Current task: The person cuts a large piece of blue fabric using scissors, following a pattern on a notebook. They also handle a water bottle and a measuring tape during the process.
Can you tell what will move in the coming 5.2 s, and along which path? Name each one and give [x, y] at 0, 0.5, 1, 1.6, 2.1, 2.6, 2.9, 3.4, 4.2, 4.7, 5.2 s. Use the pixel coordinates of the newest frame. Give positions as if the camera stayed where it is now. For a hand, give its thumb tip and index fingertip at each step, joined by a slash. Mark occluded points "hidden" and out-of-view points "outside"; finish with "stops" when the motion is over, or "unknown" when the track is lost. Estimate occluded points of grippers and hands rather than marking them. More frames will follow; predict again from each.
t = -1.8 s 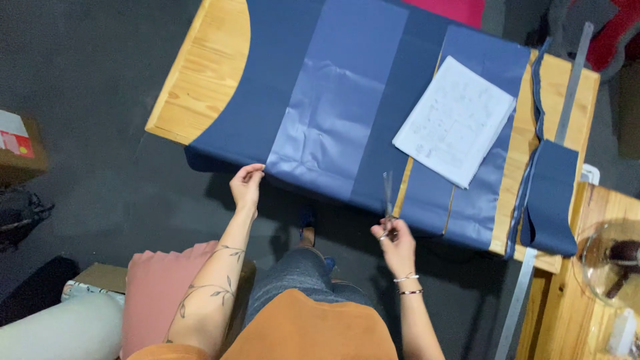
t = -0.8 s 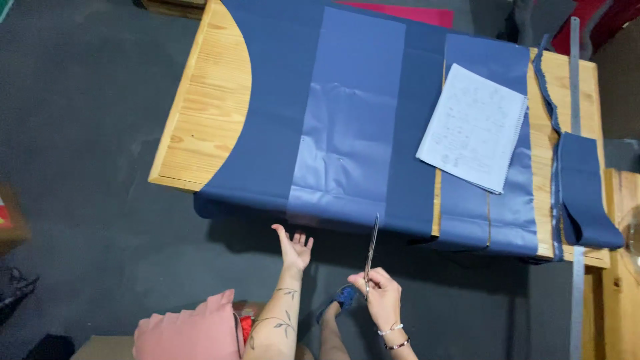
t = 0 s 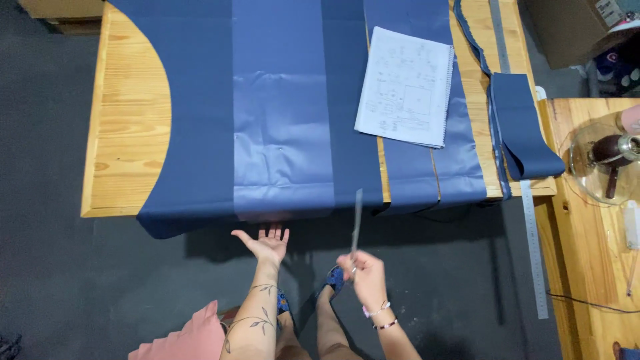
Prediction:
metal scissors: [355, 238] [455, 156] [461, 156] stops
white spiral notebook: [405, 87] [405, 87] [401, 86] [390, 151] [414, 156] [401, 137] stops
shiny light blue fabric panel: [281, 108] [281, 108] [281, 108] [281, 108] [281, 108] [281, 108] [281, 108] [279, 124] [297, 146] [301, 152] [297, 153]
large dark blue fabric: [210, 110] [210, 110] [210, 110] [210, 110] [210, 110] [210, 110] [210, 110] [210, 110] [209, 132] stops
left hand: [233, 234]/[261, 225] [383, 218]/[386, 218] [400, 185]/[402, 188] [359, 166]/[350, 165] [326, 99]/[344, 105] [315, 270]/[318, 270] [295, 261]/[299, 259] [312, 263]/[315, 261] [269, 258]/[285, 251] [295, 270]/[299, 269] [298, 274]/[293, 274]
right hand: [342, 257]/[341, 262] [452, 176]/[454, 177] [424, 136]/[440, 128] [481, 179]/[439, 182] [454, 192]/[453, 179] [450, 192]/[469, 186] [367, 232]/[366, 223] [309, 234]/[321, 220] [342, 256]/[336, 231] [364, 258]/[358, 248] [406, 204]/[399, 205]

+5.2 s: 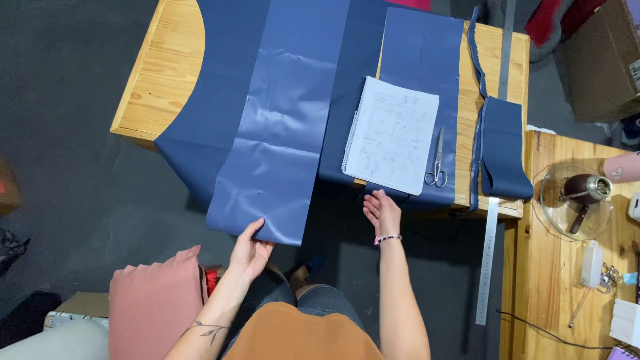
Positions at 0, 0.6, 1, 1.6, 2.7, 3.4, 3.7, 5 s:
metal scissors: [438, 162] [438, 162] [438, 162] [438, 162] [434, 163] [429, 181] [378, 201] [240, 257]
shiny light blue fabric panel: [285, 112] [283, 112] [283, 114] [282, 114] [284, 116] [281, 113] [277, 116] [243, 148]
large dark blue fabric: [225, 92] [225, 91] [226, 94] [223, 94] [222, 96] [222, 95] [221, 97] [220, 146]
left hand: [265, 216]/[262, 219] [264, 209]/[260, 214] [265, 225]/[260, 233] [254, 223]/[249, 230] [227, 225]/[242, 233] [244, 225]/[241, 235] [253, 221]/[246, 233] [251, 236]/[251, 238]
right hand: [377, 190]/[373, 192] [386, 178]/[385, 180] [368, 194]/[368, 196] [405, 197]/[408, 196] [430, 182]/[437, 178] [411, 197]/[421, 203] [360, 212]/[373, 222] [224, 278]/[231, 292]

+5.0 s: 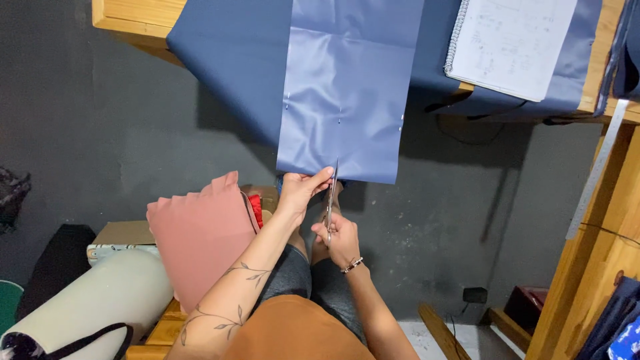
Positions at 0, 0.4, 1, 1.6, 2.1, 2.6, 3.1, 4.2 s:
metal scissors: [331, 200] [332, 200] [332, 203] [333, 191] [336, 183] [338, 170] [340, 161] [342, 142]
shiny light blue fabric panel: [350, 50] [348, 51] [350, 49] [351, 48] [353, 42] stops
left hand: [332, 172]/[326, 173] [331, 171]/[326, 172] [332, 170]/[328, 173] [333, 171]/[329, 174] [333, 170]/[328, 176] [332, 173]/[327, 180] [336, 172]/[331, 180] [316, 169]/[313, 173]
right hand: [309, 223]/[318, 236] [310, 222]/[319, 236] [309, 219]/[320, 239] [311, 206]/[322, 228] [313, 197]/[323, 220] [318, 186]/[324, 208] [320, 179]/[327, 201] [321, 160]/[328, 184]

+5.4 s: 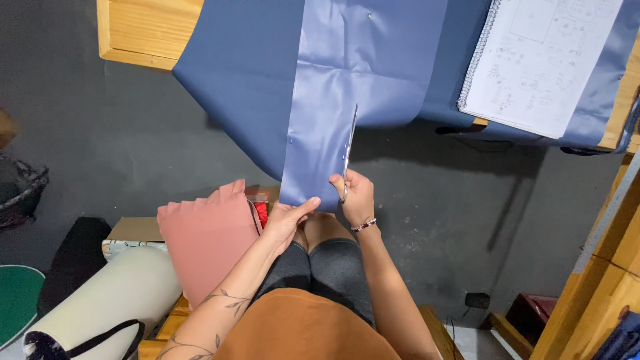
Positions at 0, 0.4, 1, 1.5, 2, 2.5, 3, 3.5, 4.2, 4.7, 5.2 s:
metal scissors: [349, 152] [349, 150] [352, 139] [355, 121] [357, 103] [362, 77] [366, 62] [368, 56] [374, 22] [375, 15] outside
shiny light blue fabric panel: [362, 66] [362, 64] [362, 62] [363, 58] [365, 52] [366, 47] [366, 42] [368, 36] [369, 9] stops
large dark blue fabric: [258, 62] [258, 61] [258, 58] [258, 55] [258, 49] [259, 45] [260, 41] [260, 35] outside stops
left hand: [323, 197]/[314, 197] [323, 196]/[313, 196] [324, 197]/[315, 193] [325, 197]/[315, 191] [324, 198]/[314, 195] [320, 201]/[312, 193] [319, 201]/[313, 190] [320, 203]/[313, 196] [311, 209]/[306, 205] stops
right hand: [330, 172]/[340, 191] [329, 171]/[341, 189] [331, 160]/[344, 179] [331, 142]/[343, 163] [334, 124]/[344, 146] [342, 96]/[350, 126] [345, 82]/[351, 117] [346, 73]/[351, 110] [355, 42]/[365, 80] [353, 29]/[359, 74] [356, 12]/[363, 54]

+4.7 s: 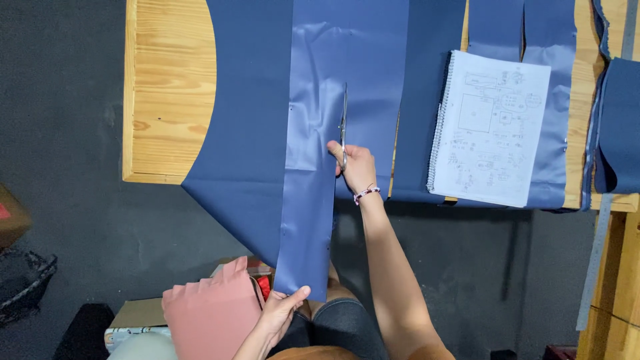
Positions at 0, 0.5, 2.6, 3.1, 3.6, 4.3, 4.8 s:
metal scissors: [344, 128] [344, 115] [345, 68] [347, 51] [345, 73] [351, 257] [353, 254]
shiny light blue fabric panel: [342, 112] [341, 111] hidden hidden [328, 116] [330, 150] [327, 167]
large dark blue fabric: [258, 110] [257, 110] hidden hidden [252, 96] [242, 170] [245, 188]
right hand: [328, 140]/[338, 171] [329, 127]/[339, 156] [327, 73]/[334, 107] [328, 58]/[337, 93] [329, 82]/[337, 115] [319, 280]/[338, 277] [323, 272]/[339, 271]

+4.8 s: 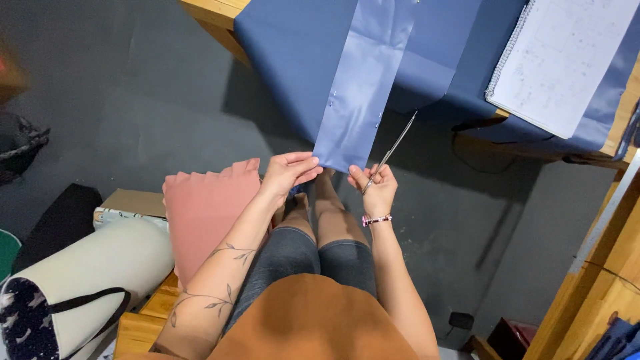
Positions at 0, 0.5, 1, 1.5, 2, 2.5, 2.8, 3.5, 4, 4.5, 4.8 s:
metal scissors: [388, 155] [325, 212] [315, 205] [311, 202] [307, 195] [306, 191] stops
shiny light blue fabric panel: [395, 45] [382, 60] [369, 71] [369, 77] [366, 80] [367, 83] stops
large dark blue fabric: [305, 45] [300, 60] [302, 69] [301, 75] stops
left hand: [319, 159]/[316, 155] [313, 159]/[313, 155] [311, 161]/[309, 160] [310, 167]/[311, 161] [307, 162]/[309, 159] [306, 163]/[309, 161] [309, 166]/[310, 163] [314, 167]/[313, 163] stops
right hand: [353, 166]/[369, 172] [306, 234]/[312, 236] [298, 218]/[300, 228] [291, 219]/[296, 229] [286, 211]/[293, 224] [283, 206]/[292, 220] stops

